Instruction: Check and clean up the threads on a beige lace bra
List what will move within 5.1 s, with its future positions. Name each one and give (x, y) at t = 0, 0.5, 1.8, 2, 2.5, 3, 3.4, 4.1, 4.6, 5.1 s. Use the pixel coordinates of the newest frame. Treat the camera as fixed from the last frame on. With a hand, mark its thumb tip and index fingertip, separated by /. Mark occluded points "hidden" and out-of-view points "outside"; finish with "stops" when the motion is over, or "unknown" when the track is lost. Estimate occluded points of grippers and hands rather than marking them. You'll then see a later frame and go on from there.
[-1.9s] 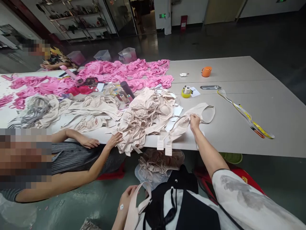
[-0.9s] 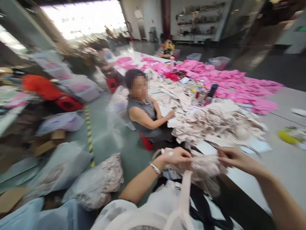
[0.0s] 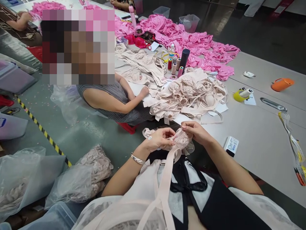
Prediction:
beige lace bra: (180, 141) (180, 142) (181, 145) (181, 145) (180, 146) (178, 148) (174, 146) (175, 149) stops
left hand: (177, 146)/(175, 137) (176, 144)/(175, 137) (180, 146)/(181, 135) (180, 147)/(182, 135) (180, 146)/(181, 134) (173, 142)/(175, 141) (168, 135)/(159, 138) (172, 135)/(158, 139) stops
right hand: (182, 127)/(185, 131) (180, 128)/(184, 131) (183, 136)/(185, 139) (184, 136)/(184, 140) (185, 136)/(185, 140) (182, 139)/(185, 142) (186, 134)/(188, 139) (188, 133)/(191, 139) stops

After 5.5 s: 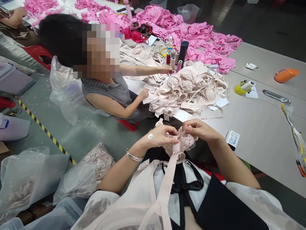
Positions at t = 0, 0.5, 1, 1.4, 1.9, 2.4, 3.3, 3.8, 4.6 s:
left hand: (180, 142)/(179, 140) (181, 134)/(177, 133) (181, 136)/(177, 138) (183, 137)/(178, 139) (182, 136)/(179, 136) (181, 137)/(182, 136) (172, 144)/(185, 140) (173, 146)/(183, 142) (175, 144)/(179, 145)
right hand: (184, 129)/(189, 134) (184, 130)/(185, 135) (188, 131)/(187, 137) (189, 131)/(189, 137) (188, 130)/(189, 136) (188, 131)/(188, 137) (191, 133)/(188, 138) stops

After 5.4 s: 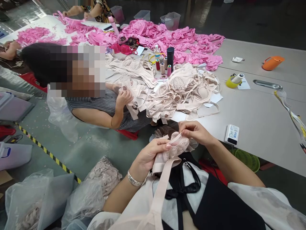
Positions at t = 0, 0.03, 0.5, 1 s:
beige lace bra: (174, 147) (173, 147) (168, 146) (167, 146)
left hand: (173, 146)/(176, 145) (173, 145)/(175, 144) (172, 142)/(174, 141) (174, 139)/(176, 138)
right hand: (181, 133)/(181, 136) (181, 133)/(179, 135) (176, 139)/(176, 141) (178, 139)/(174, 129)

